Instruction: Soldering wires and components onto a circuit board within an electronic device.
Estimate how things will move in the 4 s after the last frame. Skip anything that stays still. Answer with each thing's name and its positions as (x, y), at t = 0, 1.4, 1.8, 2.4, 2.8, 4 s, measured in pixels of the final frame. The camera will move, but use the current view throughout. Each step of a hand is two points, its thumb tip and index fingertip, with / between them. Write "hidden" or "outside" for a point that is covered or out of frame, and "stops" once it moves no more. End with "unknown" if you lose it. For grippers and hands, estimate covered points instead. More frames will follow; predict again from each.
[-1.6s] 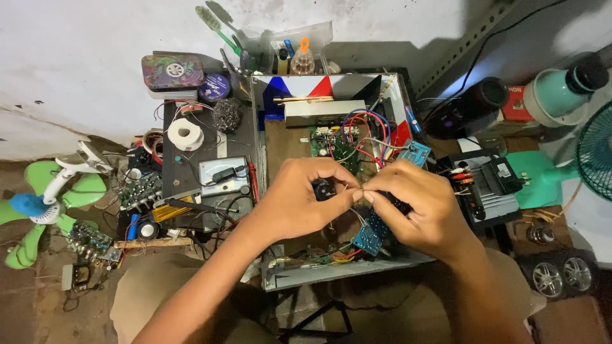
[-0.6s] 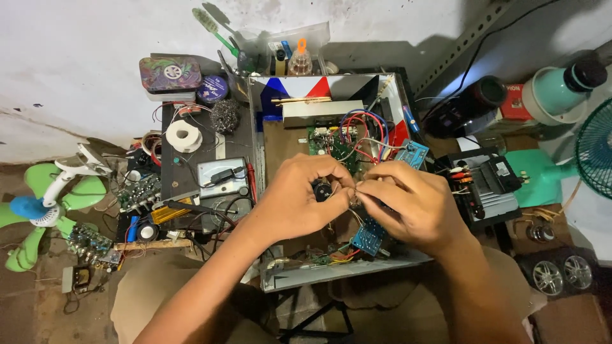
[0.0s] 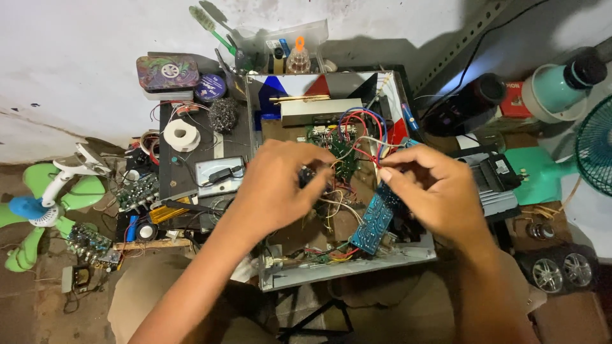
blue and black soldering iron: (407, 113) (407, 113) (407, 113) (407, 113) (406, 110) (496, 125)
left hand: (325, 169)/(335, 161) (359, 220)/(358, 211) (357, 219)/(355, 209) (348, 194)/(353, 187) (347, 184)/(345, 175) (519, 146)/(521, 142)
right hand: (391, 178)/(385, 169) (390, 193)/(389, 181) (414, 174)/(415, 165) (427, 124)/(429, 120) (406, 115)/(408, 118) (495, 160)/(512, 151)

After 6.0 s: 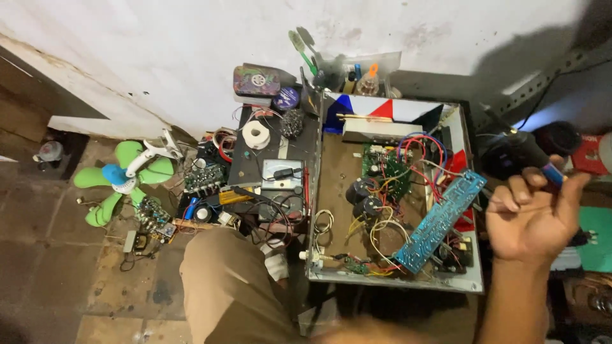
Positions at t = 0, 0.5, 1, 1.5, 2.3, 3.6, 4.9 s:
blue and black soldering iron: (535, 161) (535, 155) (535, 157) (536, 160) (522, 283) (473, 337) (500, 339)
short piece of solder wire: hidden hidden hidden (287, 124) (404, 239) (406, 246) (405, 245)
left hand: outside (288, 144)/(295, 144) (283, 147)/(295, 147) (282, 129)/(288, 123) (395, 245)/(395, 236) (398, 251)/(391, 251) (396, 249)/(382, 251)
right hand: (585, 178)/(558, 163) (577, 174)/(553, 158) (580, 176)/(555, 160) (570, 180)/(555, 161) (532, 297)/(530, 281) outside/(471, 340) outside

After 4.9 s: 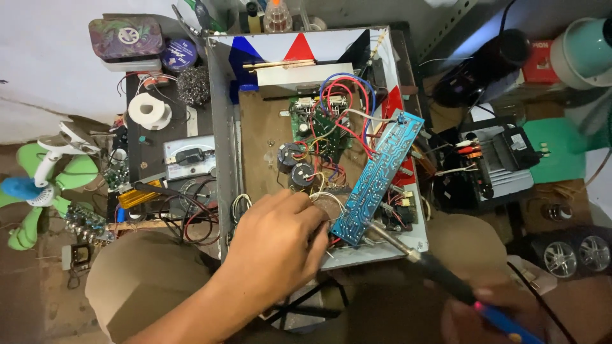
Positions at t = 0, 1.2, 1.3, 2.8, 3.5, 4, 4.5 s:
blue and black soldering iron: (453, 287) (465, 229) (465, 231) (429, 281) stops
right hand: (478, 294)/(447, 301) (473, 223)/(465, 220) (472, 223)/(466, 219) (427, 284)/(427, 269) (432, 281)/(429, 271) (428, 289)/(430, 270) (430, 286)/(425, 274)

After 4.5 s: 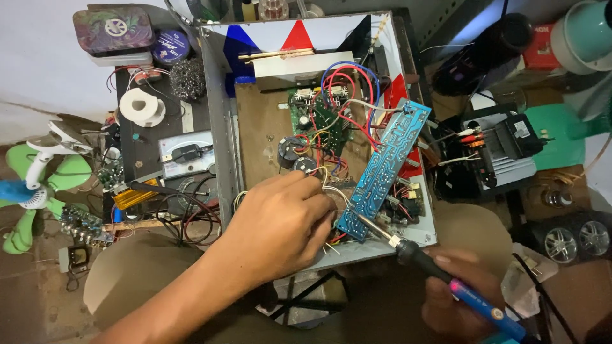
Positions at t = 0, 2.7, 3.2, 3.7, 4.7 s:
blue and black soldering iron: (440, 275) (462, 258) (406, 261) (385, 247) (410, 272)
thin white wire: (337, 191) (342, 209) stops
short piece of solder wire: hidden (404, 258) (419, 252) (428, 277) (447, 326)
small brown and teal scraper: hidden hidden (457, 81) (457, 81) (476, 79)
left hand: (327, 217)/(317, 218) (387, 274)/(391, 277) (422, 275)/(425, 267) (401, 267)/(406, 265) (444, 309)/(437, 314)
right hand: (440, 278)/(434, 266) (462, 276)/(460, 248) unknown

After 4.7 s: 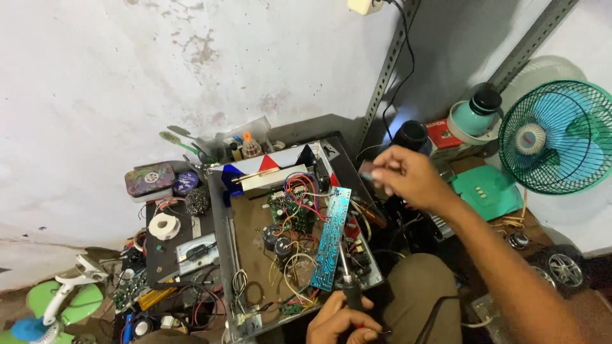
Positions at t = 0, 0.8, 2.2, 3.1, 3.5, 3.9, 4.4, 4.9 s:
blue and black soldering iron: (353, 298) (370, 306) (372, 307) (362, 303) (365, 299) (357, 309) (356, 313) (358, 316)
short piece of solder wire: (384, 333) (399, 338) outside (390, 322) (394, 334) hidden hidden hidden
small brown and teal scraper: (367, 171) (374, 237) (393, 220) (377, 229) (379, 222) (368, 232) (359, 226) (363, 239)
left hand: (376, 317)/(381, 329) (370, 330)/(392, 336) (383, 328)/(392, 339) (367, 332)/(377, 318) (373, 324)/(386, 328) (356, 337)/(349, 336) (349, 343)/(340, 340) outside/(339, 343)
right hand: (376, 176)/(375, 174) (385, 242)/(378, 239) (400, 223)/(396, 213) (378, 234)/(377, 225) (387, 224)/(386, 215) (379, 238)/(374, 224) (368, 227)/(363, 222) (373, 236)/(371, 228)

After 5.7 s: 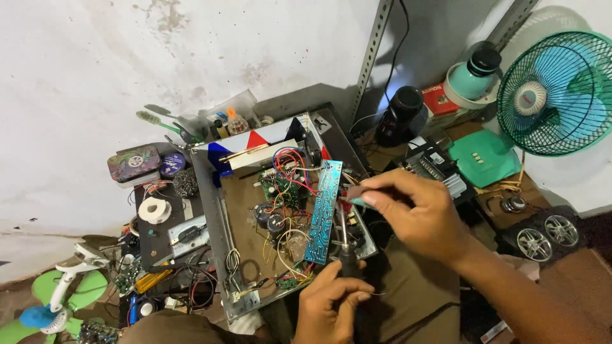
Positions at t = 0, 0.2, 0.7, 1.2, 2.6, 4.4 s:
blue and black soldering iron: (349, 268) (351, 271) (349, 275) (349, 273) (340, 284) (399, 262)
small brown and teal scraper: (357, 196) (340, 209) (344, 206) (349, 184) (356, 152) hidden
left hand: (361, 289)/(370, 291) (359, 292)/(369, 287) (347, 306)/(367, 285) (346, 309)/(366, 285) (335, 316)/(333, 316) (413, 284)/(412, 282)
right hand: (366, 199)/(362, 190) (350, 211)/(346, 201) (349, 207)/(346, 203) (352, 204)/(352, 201) (367, 153)/(363, 148) (501, 318)/(481, 305)

